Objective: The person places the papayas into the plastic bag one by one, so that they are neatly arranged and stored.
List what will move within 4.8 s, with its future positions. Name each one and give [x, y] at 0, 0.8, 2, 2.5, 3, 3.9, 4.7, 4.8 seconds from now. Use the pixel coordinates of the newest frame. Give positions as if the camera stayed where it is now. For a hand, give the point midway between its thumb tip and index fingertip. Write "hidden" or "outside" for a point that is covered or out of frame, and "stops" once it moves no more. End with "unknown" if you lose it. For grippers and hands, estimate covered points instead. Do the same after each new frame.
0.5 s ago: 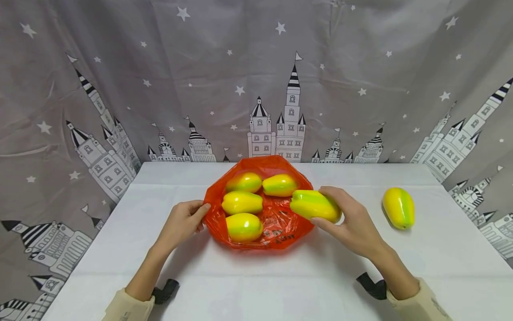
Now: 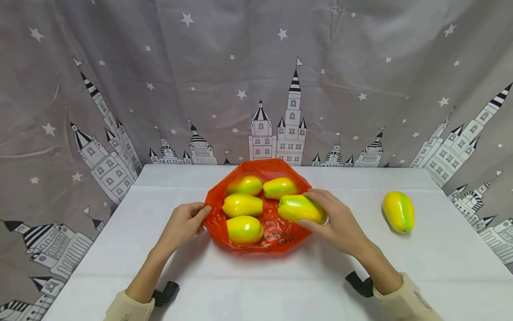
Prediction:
yellow-green papaya: [302, 210] [285, 204] stops
right hand: [291, 208] [275, 201] [271, 201] [270, 202] [271, 202] [273, 201] [284, 203] [287, 205]

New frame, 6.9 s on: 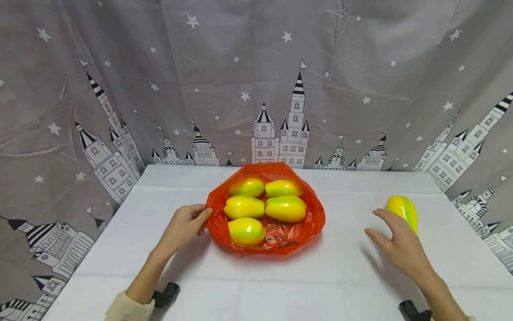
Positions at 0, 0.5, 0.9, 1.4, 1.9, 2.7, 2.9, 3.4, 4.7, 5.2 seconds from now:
yellow-green papaya: [402, 214] [402, 214] [402, 214] [401, 215] [400, 215] [397, 217] [397, 217] [395, 219] [392, 216] [387, 219]
right hand: [360, 221] [382, 214] [384, 208] [387, 212] [391, 212] [389, 216] [392, 217] [389, 219] [385, 215] [379, 219]

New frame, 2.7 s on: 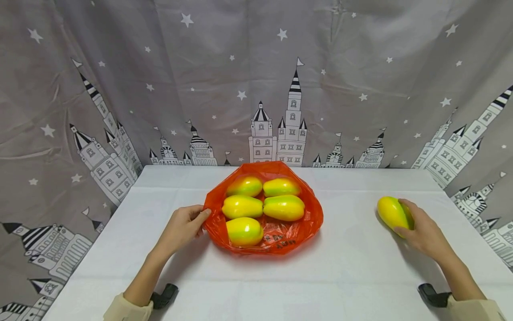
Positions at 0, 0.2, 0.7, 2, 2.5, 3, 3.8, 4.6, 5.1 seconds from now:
yellow-green papaya: [395, 215] [395, 215] [393, 217] [389, 214] [385, 217] [378, 216] [353, 217] [316, 211] [301, 211]
right hand: [388, 213] [390, 214] [388, 217] [384, 213] [378, 217] [371, 216] [345, 219] [311, 214] [295, 213]

